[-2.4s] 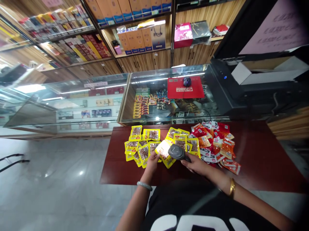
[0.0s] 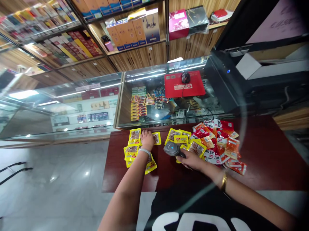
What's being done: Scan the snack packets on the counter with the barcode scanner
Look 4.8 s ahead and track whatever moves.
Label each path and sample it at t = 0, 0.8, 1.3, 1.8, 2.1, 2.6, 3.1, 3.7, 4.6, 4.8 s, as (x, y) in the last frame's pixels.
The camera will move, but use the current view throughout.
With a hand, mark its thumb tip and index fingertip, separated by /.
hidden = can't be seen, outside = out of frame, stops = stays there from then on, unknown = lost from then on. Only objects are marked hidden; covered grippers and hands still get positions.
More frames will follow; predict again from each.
gray barcode scanner: (172, 150) (179, 153) (179, 161) (177, 163) (177, 162) (158, 160) (153, 165) (160, 166) (154, 163) (154, 162)
yellow snack packet: (154, 138) (163, 144) (184, 148) stops
yellow snack packet: (150, 164) (150, 164) (149, 166) (160, 164) (169, 159) (169, 155) stops
yellow snack packet: (136, 169) (136, 169) (136, 169) (136, 169) (136, 169) (136, 167) (136, 175) (156, 169) (164, 173) (164, 173)
yellow snack packet: (131, 153) (131, 153) (131, 153) (131, 153) (131, 153) (131, 153) (131, 153) (131, 153) (139, 163) (142, 164)
left hand: (153, 138)/(151, 132) (163, 142)/(160, 140) (152, 163)/(143, 160) (161, 162)/(157, 160) (168, 160)/(165, 157) (140, 161)/(132, 164) (145, 169)/(145, 169) (160, 168)/(159, 164) (140, 162)/(141, 162) (144, 165)/(144, 163)
right hand: (175, 158)/(175, 155) (182, 163)/(179, 156) (184, 172)/(180, 166) (181, 173)/(178, 167) (182, 173)/(178, 166) (161, 172)/(161, 166) (156, 175)/(158, 169) (164, 176)/(163, 168) (157, 173)/(158, 168) (157, 172)/(157, 165)

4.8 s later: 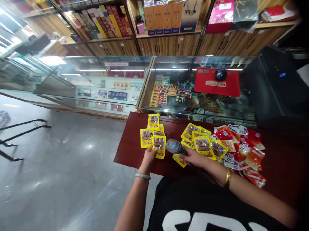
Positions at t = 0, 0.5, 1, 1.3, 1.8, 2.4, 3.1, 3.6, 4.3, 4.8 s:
gray barcode scanner: (174, 146) (177, 146) (178, 142) (180, 143) (183, 147) (170, 125) (184, 131) (183, 146) (190, 146) (190, 147)
yellow snack packet: (159, 146) (176, 154) (181, 155) (181, 155) (181, 155) hidden hidden hidden hidden hidden
yellow snack packet: (159, 132) (159, 132) (161, 133) (166, 134) (169, 139) (175, 147) stops
yellow snack packet: (154, 120) (154, 120) (154, 120) (154, 120) (154, 120) (156, 120) (167, 130) (182, 133) stops
yellow snack packet: (146, 137) (146, 137) (146, 137) (146, 137) (146, 137) (146, 137) (146, 137) (148, 136) (176, 145) (192, 153)
left hand: (159, 148)/(158, 147) (173, 147)/(170, 145) (163, 139)/(155, 136) (163, 136)/(162, 137) unknown
right hand: (177, 156)/(175, 151) (181, 155)/(178, 151) (182, 150)/(179, 147) (183, 151)/(180, 147) (186, 155)/(182, 151) (170, 132)/(172, 134) (187, 138)/(187, 141) (188, 155)/(188, 155) (193, 155)/(191, 154) (194, 157)/(190, 153)

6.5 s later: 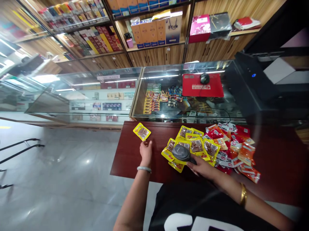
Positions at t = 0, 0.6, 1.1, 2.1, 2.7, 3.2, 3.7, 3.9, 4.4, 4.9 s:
gray barcode scanner: (182, 153) (181, 152) (175, 149) (182, 149) (184, 151) (186, 151) (184, 151) (185, 151) (190, 156) (187, 154)
yellow snack packet: hidden hidden hidden hidden (172, 143) (169, 148) (155, 131) stops
yellow snack packet: hidden hidden hidden hidden hidden (182, 162) (182, 162) (182, 162) (174, 152) (158, 146)
yellow snack packet: (169, 150) (164, 149) (159, 149) (154, 149) stops
yellow snack packet: (182, 150) (182, 150) (182, 150) (166, 151) (152, 141) stops
left hand: (151, 141)/(147, 140) (163, 150)/(159, 151) (158, 153)/(155, 153) (167, 153)/(164, 151) (171, 152)/(163, 147) (166, 152)/(163, 153) unknown
right hand: (185, 162)/(181, 157) (185, 161)/(182, 157) (178, 158)/(175, 152) (185, 158)/(183, 156) (187, 160)/(186, 159) (189, 159)/(189, 159) (187, 160)/(186, 159) (188, 159)/(186, 158) (192, 165)/(189, 160) (192, 164)/(187, 159)

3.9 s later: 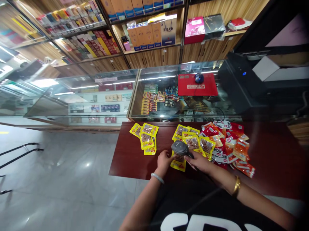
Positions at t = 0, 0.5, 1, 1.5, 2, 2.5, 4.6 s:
gray barcode scanner: (181, 148) (185, 153) (183, 151) (190, 153) (187, 152) (187, 150) (206, 156)
yellow snack packet: (191, 142) (191, 142) (191, 142) (191, 142) (191, 142) (191, 142) (199, 141)
yellow snack packet: (179, 164) (179, 164) (179, 164) (179, 152) (171, 151) (153, 142) hidden
yellow snack packet: (178, 159) (170, 150) (155, 145) (148, 142) (148, 142) hidden hidden
left hand: (174, 155)/(169, 153) (172, 151)/(167, 150) (157, 145)/(150, 143) (178, 155)/(172, 150) (168, 153)/(164, 151) (154, 142)/(146, 137) (193, 152)/(192, 153)
right hand: (183, 156)/(183, 156) (188, 162)/(185, 158) (187, 161)/(184, 157) (193, 162)/(190, 158) (191, 161)/(188, 158) (190, 159)/(188, 157) (209, 165)/(206, 164)

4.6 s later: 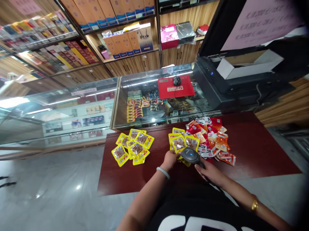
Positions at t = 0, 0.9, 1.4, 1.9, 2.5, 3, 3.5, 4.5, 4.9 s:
gray barcode scanner: (190, 155) (184, 152) (192, 152) (187, 152) (182, 155) (186, 156) (181, 157) (190, 153) (183, 153)
yellow snack packet: hidden (178, 150) (178, 150) (174, 151) (140, 142) stops
yellow snack packet: (179, 144) (150, 146) (150, 146) (150, 146) (150, 146) (150, 146) (150, 146) (150, 146) hidden
yellow snack packet: (174, 138) (174, 138) (174, 138) (174, 138) (174, 138) (169, 139) (164, 141) (154, 133) (154, 133)
yellow snack packet: (186, 162) (186, 162) (186, 162) (186, 162) (186, 162) (186, 162) (186, 162) (173, 152) (159, 150)
left hand: (181, 153)/(180, 154) (154, 156)/(155, 156) (173, 151)/(168, 148) (169, 151)/(169, 153) (147, 155)/(147, 157) unknown
right hand: (194, 164)/(192, 164) (188, 161)/(186, 158) (195, 161)/(195, 161) (191, 161)/(191, 161) (185, 163)/(182, 160) (189, 164)/(188, 161) (185, 166)/(181, 160) (193, 161)/(193, 162) (187, 162)/(185, 160)

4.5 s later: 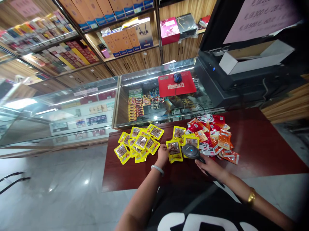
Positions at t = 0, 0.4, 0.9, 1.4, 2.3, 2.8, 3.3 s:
gray barcode scanner: (191, 151) (184, 152) (190, 150) (191, 146) (188, 146) (184, 149) (181, 153)
yellow snack packet: (174, 150) (160, 148) (148, 146) stops
yellow snack packet: (179, 133) (179, 133) (179, 133) (184, 130) (174, 141) (169, 149) (147, 141)
left hand: (171, 147)/(168, 148) (156, 147)/(153, 148) (178, 140)/(171, 136) (181, 140)/(173, 134) (173, 149)/(169, 146) (173, 155)/(168, 153) (157, 153)/(153, 153)
right hand: (194, 160)/(194, 160) (187, 161)/(186, 159) (192, 159)/(190, 157) (193, 154)/(191, 153) (190, 154)/(189, 152) (187, 158)/(184, 151) (184, 162)/(183, 159)

